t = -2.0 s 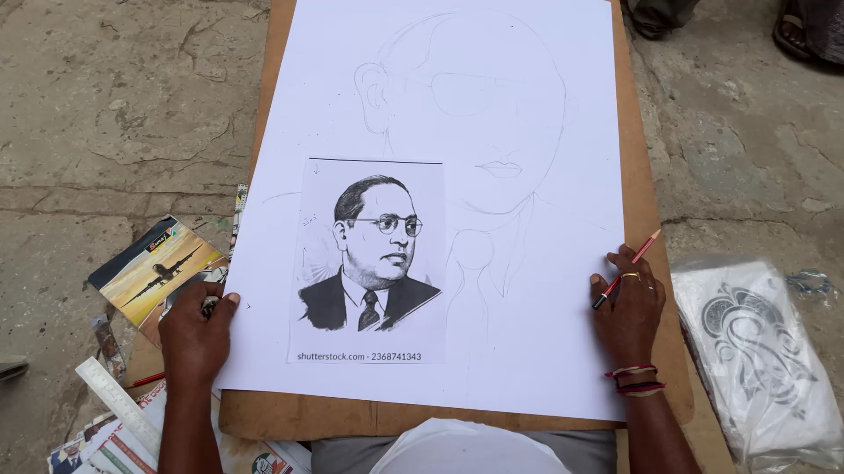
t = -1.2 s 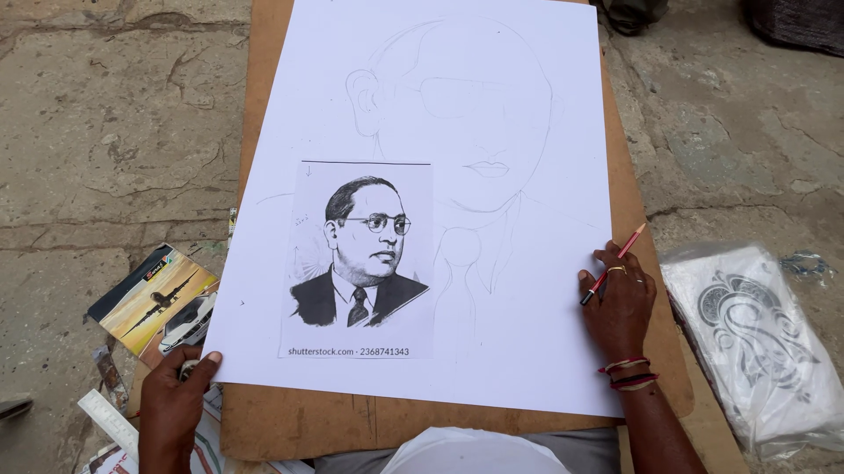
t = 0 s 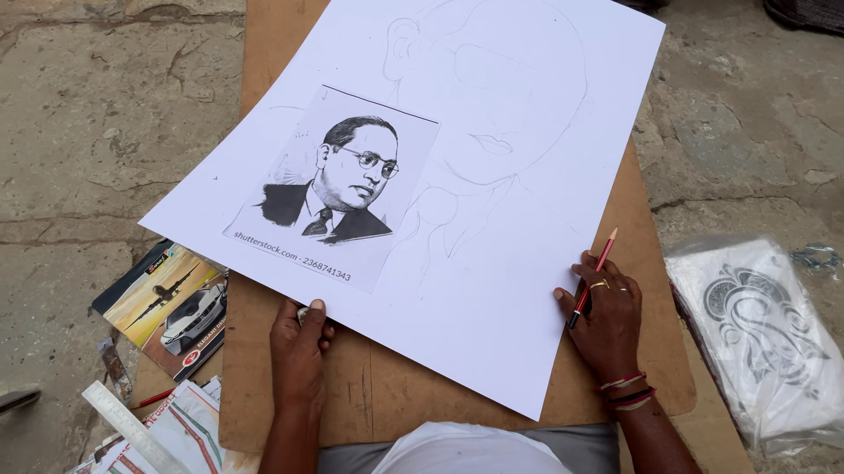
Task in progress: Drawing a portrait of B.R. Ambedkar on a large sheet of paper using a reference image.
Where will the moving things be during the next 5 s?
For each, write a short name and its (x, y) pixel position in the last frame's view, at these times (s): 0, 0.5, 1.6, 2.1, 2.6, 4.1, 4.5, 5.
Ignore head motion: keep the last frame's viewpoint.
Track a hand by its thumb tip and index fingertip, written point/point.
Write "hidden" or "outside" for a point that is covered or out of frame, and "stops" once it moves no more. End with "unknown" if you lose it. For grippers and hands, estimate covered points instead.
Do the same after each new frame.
large white sheet with pencil sketch: (438, 149) (431, 130) (457, 194) (473, 186) (488, 208) (499, 197) stops
red pencil with black end: (592, 279) (534, 303) (488, 311) (685, 244) hidden (467, 214) (469, 215) (463, 264)
small worn eraser: (303, 315) hidden (164, 259) (197, 302) (192, 262) (325, 269) (324, 267) (400, 197)
left hand: (314, 296)/(318, 286) (312, 253)/(311, 236) (198, 246)/(194, 251) (217, 289)/(213, 292) (216, 262)/(211, 254) (335, 265)/(327, 252) (332, 265)/(330, 252) (403, 199)/(401, 188)
right hand: (559, 292)/(577, 271) (507, 324)/(518, 292) (470, 338)/(468, 311) (643, 255)/(667, 242) (724, 329)/(736, 329) (455, 212)/(449, 215) (455, 216)/(449, 218) (447, 278)/(449, 249)

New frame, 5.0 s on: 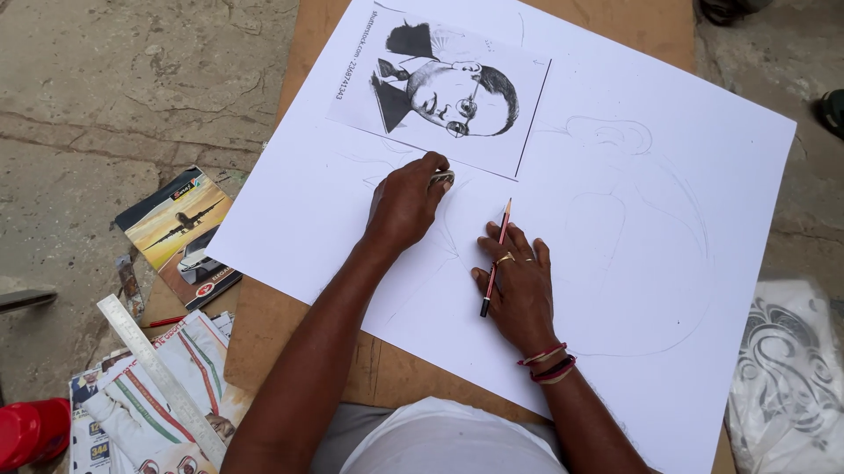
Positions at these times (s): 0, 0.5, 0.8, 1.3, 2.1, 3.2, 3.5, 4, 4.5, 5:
large white sheet with pencil sketch: (525, 200) (525, 200) (525, 200) (525, 200) (525, 200) (525, 200) (553, 201) (538, 205) stops
red pencil with black end: (496, 258) (497, 255) (498, 254) (499, 256) (499, 256) (496, 247) (435, 257) (561, 257) (536, 277) (532, 275)
small worn eraser: (442, 178) (463, 175) (450, 192) (448, 195) (451, 236) (341, 246) (232, 259) (227, 233) (380, 196) (471, 216)
left hand: (445, 181)/(444, 168) (459, 174)/(462, 173) (446, 196)/(447, 191) (442, 196)/(446, 186) (448, 236)/(445, 229) (343, 249)/(343, 237) (233, 259)/(228, 249) (230, 232)/(227, 221) (375, 198)/(371, 184) (469, 219)/(467, 215)
right hand: (477, 269)/(484, 240) (476, 269)/(486, 240) (478, 268)/(487, 242) (479, 270)/(486, 244) (479, 270)/(486, 243) (475, 264)/(485, 230) (413, 303)/(423, 248) (530, 265)/(536, 237) (506, 294)/(519, 258) (504, 295)/(516, 258)

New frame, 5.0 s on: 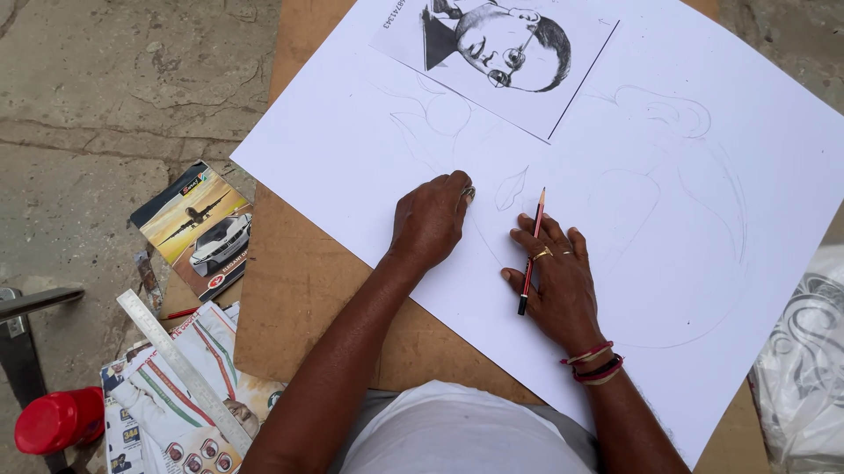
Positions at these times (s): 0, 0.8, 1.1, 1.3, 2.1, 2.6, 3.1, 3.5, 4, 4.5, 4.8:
red pencil with black end: (533, 252) (520, 227) (471, 288) (552, 196) (523, 184) (524, 187) (526, 182) (545, 211) (525, 174) stops
small worn eraser: (468, 194) (420, 246) (391, 249) (390, 252) (387, 250) stops
left hand: (465, 196)/(464, 192) (423, 252)/(423, 238) (392, 253)/(389, 241) (390, 257)/(388, 243) (389, 255)/(387, 242) stops
right hand: (504, 273)/(516, 234) (487, 256)/(501, 209) (453, 306)/(441, 273) (532, 198)/(515, 178) (499, 188)/(493, 186) (501, 189)/(494, 188) (504, 183)/(497, 182) (522, 214)/(515, 213) (511, 174)/(500, 179) (513, 184)/(503, 188) (510, 177)/(500, 181)

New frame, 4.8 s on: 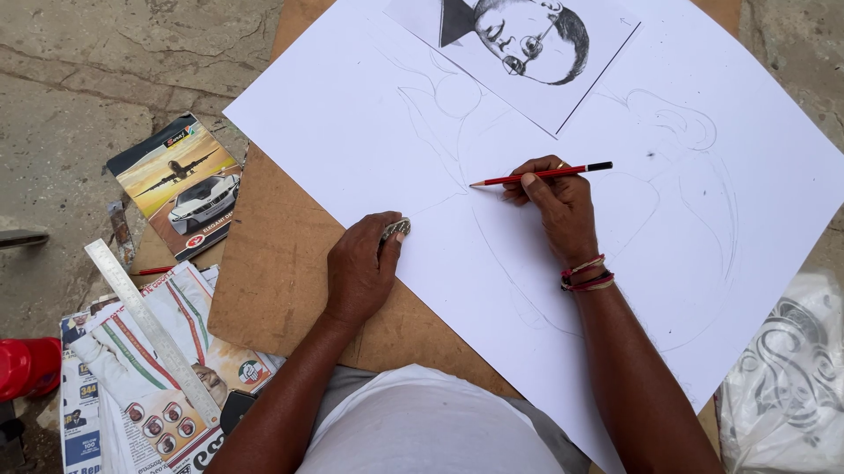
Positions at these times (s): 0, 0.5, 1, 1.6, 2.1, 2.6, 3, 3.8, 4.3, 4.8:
red pencil with black end: (542, 175) (541, 179) (542, 184) (538, 175) (537, 167) (536, 163) (537, 159) (544, 156) (553, 154) (566, 156)
right hand: (528, 174)/(517, 177) (526, 181)/(516, 185) (527, 188)/(517, 192) (523, 175)/(515, 179) (523, 164)/(514, 169) (522, 159)/(513, 161) (523, 155)/(514, 157) (531, 150)/(522, 149) (540, 146)/(531, 145) (554, 145)/(545, 144)

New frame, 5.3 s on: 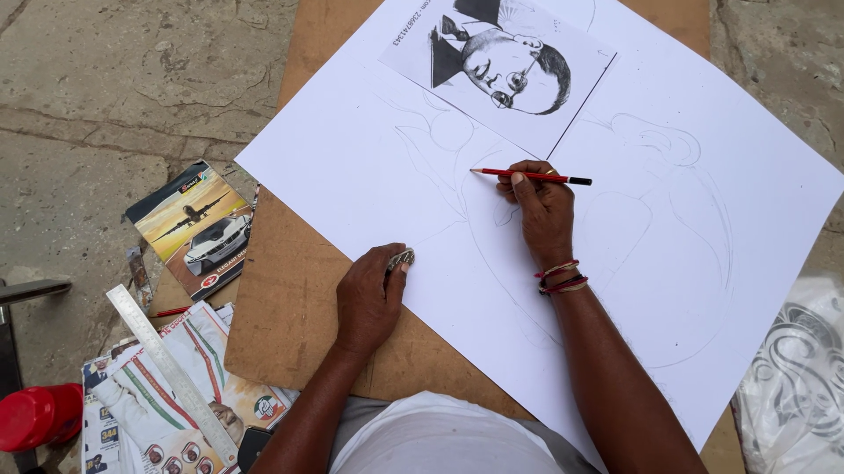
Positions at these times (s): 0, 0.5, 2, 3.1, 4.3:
large white sheet with pencil sketch: (547, 188) (547, 188) (547, 188) (513, 118) (498, 170)
printed reference portrait: (500, 65) (500, 65) (500, 65) (500, 65) (416, 238)
red pencil with black end: (531, 176) (525, 182) (689, 283) outside (715, 339)
small worn eraser: (401, 259) (399, 258) (377, 233) (330, 307) (491, 306)
left hand: (402, 264)/(401, 251) (402, 263)/(400, 250) (374, 237)/(371, 219) (326, 308)/(329, 300) (484, 309)/(493, 298)
right hand: (518, 171)/(509, 171) (511, 180)/(502, 178) (670, 270)/(666, 255) (801, 52)/(840, 27) (675, 352)/(691, 312)

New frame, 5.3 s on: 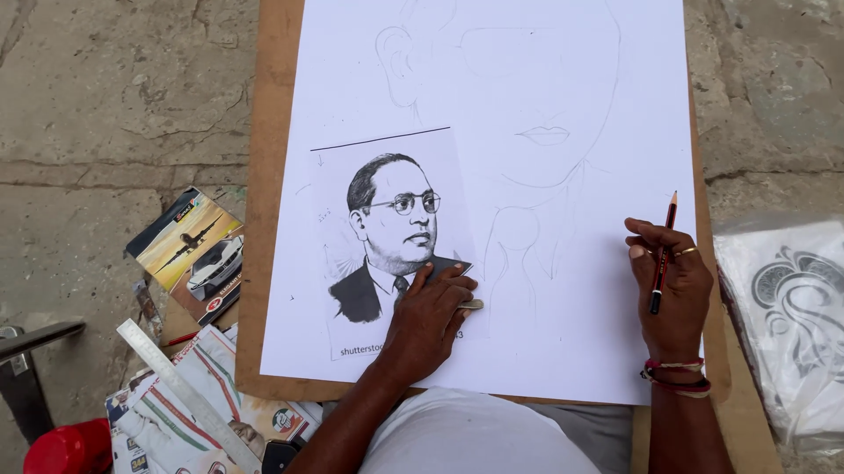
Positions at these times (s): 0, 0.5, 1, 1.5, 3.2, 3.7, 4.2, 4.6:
red pencil with black end: (663, 253) (645, 227) (662, 222) (664, 142) (635, 172) (635, 173) (630, 181) (617, 189)
small worn eraser: (471, 304) (465, 310) (453, 315) stops
left hand: (462, 310)/(468, 301) (459, 317)/(465, 304) (448, 321)/(454, 312) stops
right hand: (635, 245)/(641, 231) (620, 220)/(622, 207) (653, 207)/(640, 191) (647, 133)/(639, 133) (619, 165)/(610, 164) (619, 167)/(612, 164) (611, 175)/(603, 175) (599, 184)/(591, 181)

